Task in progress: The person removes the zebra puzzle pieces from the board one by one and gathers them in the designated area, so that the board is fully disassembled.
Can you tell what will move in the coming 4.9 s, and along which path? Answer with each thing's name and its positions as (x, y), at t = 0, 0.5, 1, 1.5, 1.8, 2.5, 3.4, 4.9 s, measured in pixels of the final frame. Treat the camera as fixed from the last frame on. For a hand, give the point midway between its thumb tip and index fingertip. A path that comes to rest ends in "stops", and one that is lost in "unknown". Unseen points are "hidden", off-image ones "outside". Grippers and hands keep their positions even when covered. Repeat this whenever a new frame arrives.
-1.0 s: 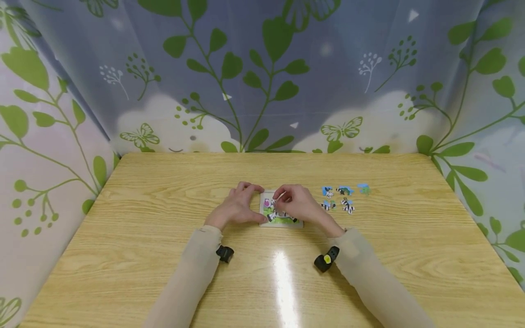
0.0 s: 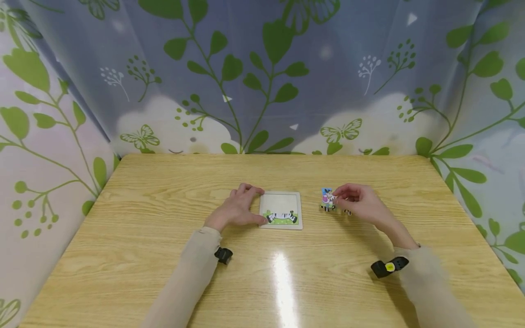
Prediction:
zebra puzzle piece with pink patch: (330, 199) (357, 202) (367, 208) stops
right hand: (330, 197) (357, 198) (368, 202) (365, 200) (350, 198) (303, 209) (291, 215) (299, 209)

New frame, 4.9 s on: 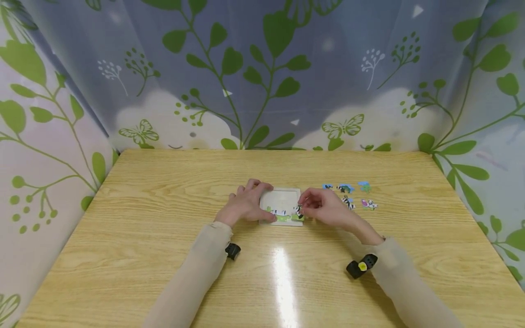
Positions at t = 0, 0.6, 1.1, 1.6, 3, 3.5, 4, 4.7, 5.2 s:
black-striped zebra corner puzzle piece: (298, 213) (334, 212) (365, 221) (378, 221) hidden (377, 220) stops
puzzle piece with zebra legs and grass: (282, 216) (282, 216) (282, 216) (282, 216) (282, 216) (282, 216) (282, 215) (282, 214) (294, 213)
right hand: (299, 206) (333, 206) (361, 211) (371, 212) (321, 207) (290, 209) (286, 212) (288, 211) (298, 208)

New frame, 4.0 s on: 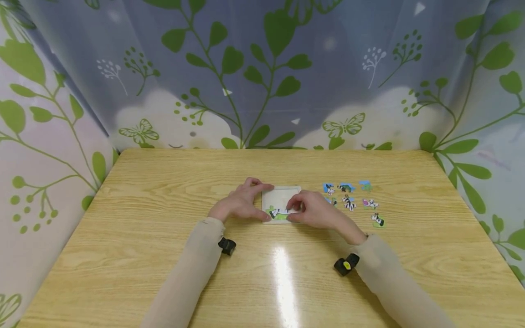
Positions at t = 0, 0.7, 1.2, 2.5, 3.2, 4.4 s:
puzzle piece with zebra legs and grass: (282, 214) (283, 213) (294, 212) (353, 220) stops
right hand: (287, 212) (288, 210) (298, 207) (353, 214) (345, 210) (274, 209)

